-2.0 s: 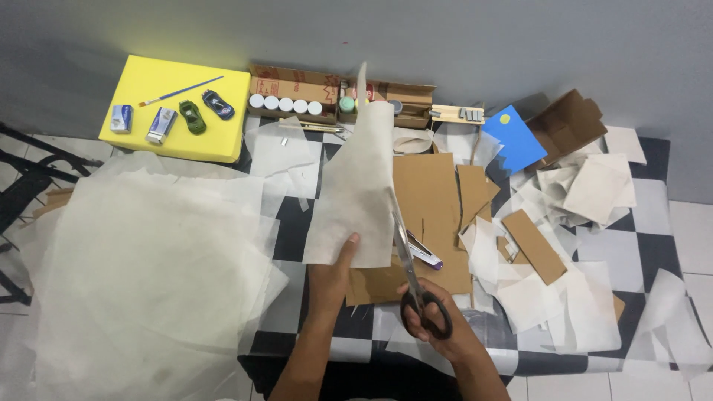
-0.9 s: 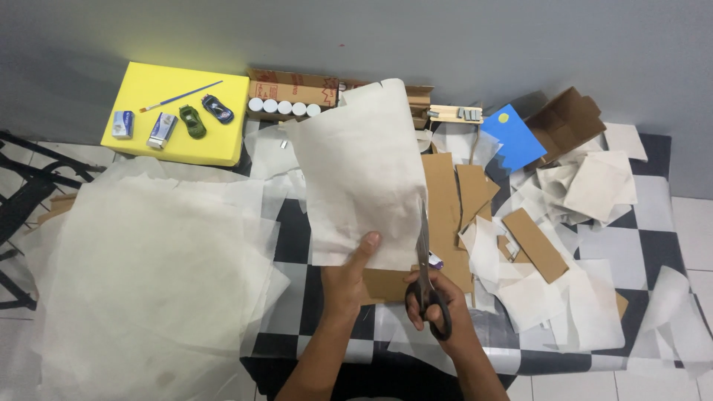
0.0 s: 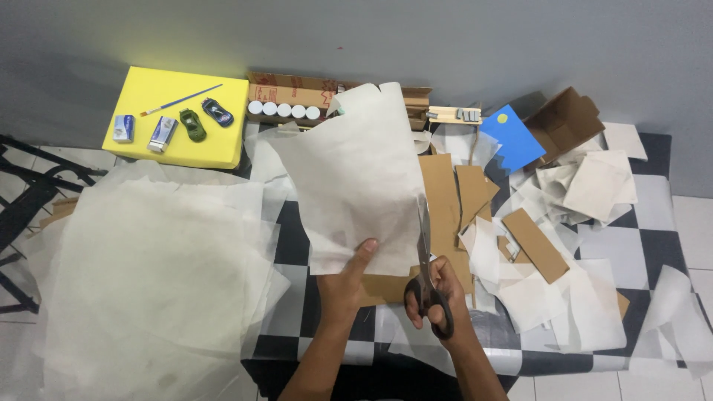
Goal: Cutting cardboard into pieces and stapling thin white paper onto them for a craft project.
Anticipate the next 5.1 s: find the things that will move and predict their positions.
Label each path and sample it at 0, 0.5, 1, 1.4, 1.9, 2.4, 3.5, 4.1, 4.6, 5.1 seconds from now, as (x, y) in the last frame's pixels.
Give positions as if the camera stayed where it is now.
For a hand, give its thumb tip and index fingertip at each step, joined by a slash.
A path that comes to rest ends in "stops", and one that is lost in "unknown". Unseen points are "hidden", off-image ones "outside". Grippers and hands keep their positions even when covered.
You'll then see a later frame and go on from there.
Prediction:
black-handled scissors: (426, 276) (430, 273) (430, 270) (420, 282) (421, 250) (481, 222) (413, 297) (412, 291) (410, 288) (410, 284)
paper-covered cardboard square: (368, 234) (369, 244) (369, 242) (351, 235) (368, 263) (378, 259) (348, 240) (346, 240) (348, 242) (353, 245)
thin white paper sheet: (356, 183) (365, 192) (367, 193) (355, 190) (393, 223) (426, 207) (421, 205) (421, 203) (423, 203) (431, 206)
left hand: (372, 247)/(357, 232) (376, 256)/(360, 236) (375, 256)/(361, 236) (342, 237)/(329, 220) (367, 245)/(357, 247) (375, 259)/(342, 222) (335, 238)/(325, 214) (333, 239)/(323, 213) (334, 242)/(327, 215) (339, 246)/(331, 218)
right hand: (438, 315)/(436, 280) (450, 306)/(437, 275) (439, 298)/(443, 274) (445, 312)/(407, 275) (406, 284)/(419, 240) (454, 226)/(461, 214) (423, 329)/(398, 307) (424, 320)/(397, 298) (418, 321)/(396, 297) (411, 315)/(392, 287)

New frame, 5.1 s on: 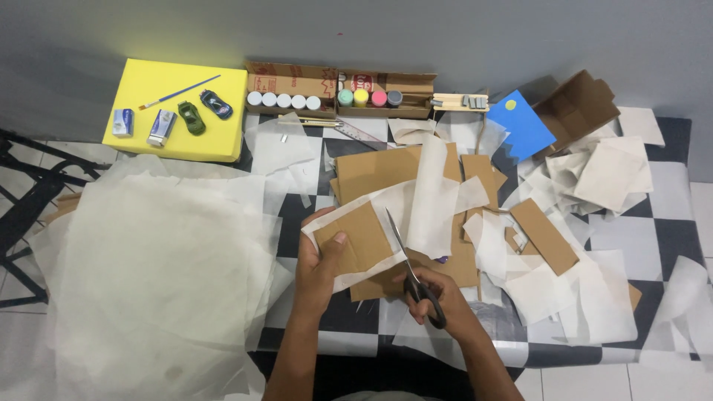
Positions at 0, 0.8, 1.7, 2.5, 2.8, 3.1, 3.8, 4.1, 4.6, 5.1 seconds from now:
black-handled scissors: (413, 278) (416, 272) (425, 241) (471, 207) stops
small purple stapler: (441, 260) (441, 260) (441, 260) (410, 246) (410, 243) (423, 253) (427, 250) (411, 270) (418, 251) (415, 265)
paper-covered cardboard square: (354, 239) (360, 245) (359, 242) (337, 214) (346, 200) (367, 207) (380, 215) (386, 212) (388, 202) (410, 207)
thin white paper sheet: (432, 199) (437, 198) (398, 181) stops
left hand: (340, 240)/(332, 211) (348, 245)/(342, 216) (347, 236)/(340, 217) (323, 223)/(318, 224) (351, 220)/(336, 216) (374, 231)/(360, 216) (400, 246)/(385, 228) (372, 231)/(366, 219) (389, 239)/(386, 244) (397, 253)/(395, 250)
right hand: (414, 311)/(397, 282) (421, 304)/(401, 273) (410, 264)/(423, 240) (400, 255)/(422, 229) (405, 244)/(421, 227) (399, 245)/(408, 245) (402, 236)/(410, 240) (415, 236)/(413, 237) (396, 257)/(422, 227) (421, 258)/(416, 253)

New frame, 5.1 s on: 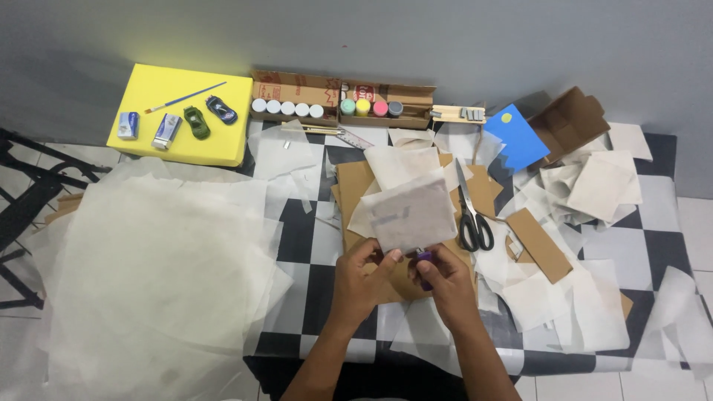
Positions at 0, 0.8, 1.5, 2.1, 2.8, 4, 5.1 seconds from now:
small purple stapler: (423, 266) (417, 270) (443, 256) (431, 266) (438, 260) (423, 269) (427, 266)
paper-covered cardboard square: (410, 213) (401, 219) (402, 230) (400, 217) (408, 224) (414, 233) (353, 222)
thin white paper sheet: (407, 170) (407, 170) (407, 170) (407, 170) (407, 170) (407, 170) (468, 175)
left hand: (398, 257)/(396, 255) (382, 250)/(377, 234) (352, 234)/(342, 216) (392, 246)/(383, 228) (406, 249)/(400, 245) (411, 253)/(399, 259) (342, 236)/(326, 211)
right hand: (420, 263)/(415, 258) (411, 263)/(404, 264) (419, 253)/(432, 257) (406, 261)/(408, 251) (412, 249)/(417, 262) (418, 261)/(422, 258) (562, 216)/(528, 180)

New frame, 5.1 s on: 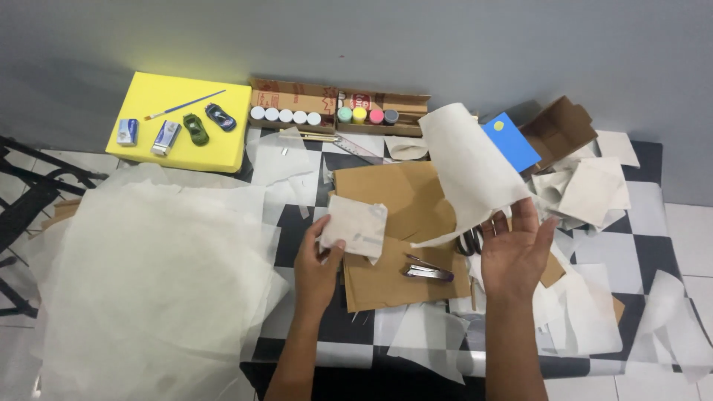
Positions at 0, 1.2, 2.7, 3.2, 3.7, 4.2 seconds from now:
paper-covered cardboard square: (355, 226) (400, 257) (404, 251) (400, 245) (388, 239) (382, 226)
thin white paper sheet: (470, 173) (507, 280) (415, 260) (408, 255) (397, 242) (381, 219)
left hand: (344, 240)/(329, 215) (380, 245)/(382, 238) (387, 244)/(387, 228) (375, 234)/(380, 235) (356, 226)/(358, 228) (347, 228)/(346, 212)
right hand: (556, 222)/(523, 188) (559, 244)/(558, 232) (442, 251)/(456, 220) (440, 259)/(453, 221) (451, 264)/(451, 227) (415, 267)/(417, 257)

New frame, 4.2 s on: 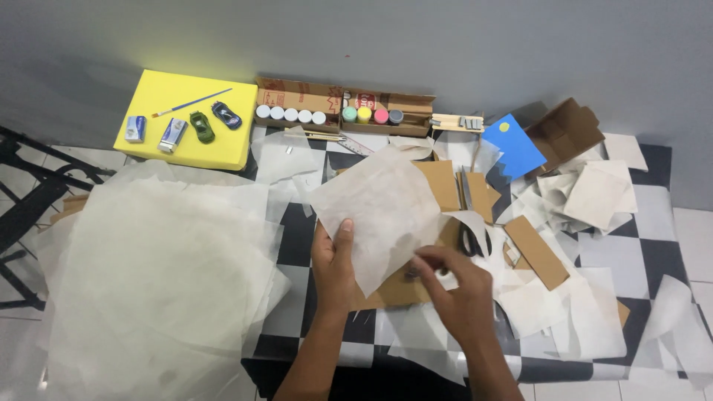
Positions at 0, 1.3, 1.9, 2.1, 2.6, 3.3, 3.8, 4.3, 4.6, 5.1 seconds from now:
paper-covered cardboard square: (382, 224) (407, 226) (408, 241) (408, 244) (401, 245) (393, 240) (386, 235) (399, 233) (417, 224) (408, 214)
thin white paper sheet: (380, 217) (405, 219) (413, 237) (418, 237) (405, 243) (393, 237) (386, 232) (397, 226) (420, 215) (413, 205)
left hand: (346, 226)/(346, 210) (372, 223)/(375, 213) (382, 237)/(378, 222) (380, 242)/(375, 226) (380, 246)/(358, 211) (372, 237)/(363, 236) (358, 231)/(348, 216) (371, 236)/(367, 220) (389, 258)/(376, 220) (384, 220)/(385, 211)
right hand: (414, 266)/(417, 255) (420, 247)/(421, 234) (421, 255)/(429, 254) (423, 255)/(434, 255) (425, 255)/(446, 238) (423, 250)/(452, 223) (378, 300)/(380, 305) (412, 265)/(417, 258) (429, 255)/(432, 247) (401, 314)/(399, 307)

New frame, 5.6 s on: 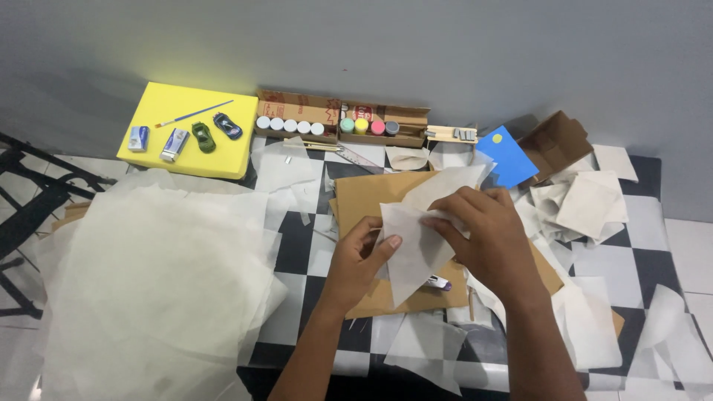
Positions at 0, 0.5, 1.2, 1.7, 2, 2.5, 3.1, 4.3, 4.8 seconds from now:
paper-covered cardboard square: (416, 243) (415, 248) (419, 254) (419, 255) (414, 253) (413, 254) (414, 258) (414, 261) (396, 236)
thin white paper sheet: (421, 234) (413, 257) (418, 261) (419, 264) (414, 262) (413, 263) (414, 267) (414, 271) (437, 252)
left hand: (398, 239)/(397, 230) (374, 228)/(398, 231) (397, 262)/(400, 239) (395, 264)/(399, 244) (391, 261)/(394, 239) (393, 265)/(395, 241) (393, 269)/(399, 243) (397, 259)/(396, 251) (401, 260)/(419, 249)
right hand: (432, 224)/(429, 212) (430, 229)/(433, 225) (436, 225)/(440, 223) (442, 219)/(438, 211) (452, 228)/(444, 225) (430, 245)/(434, 206) (435, 236)/(436, 221) (422, 239)/(413, 234) (428, 262)/(422, 255)

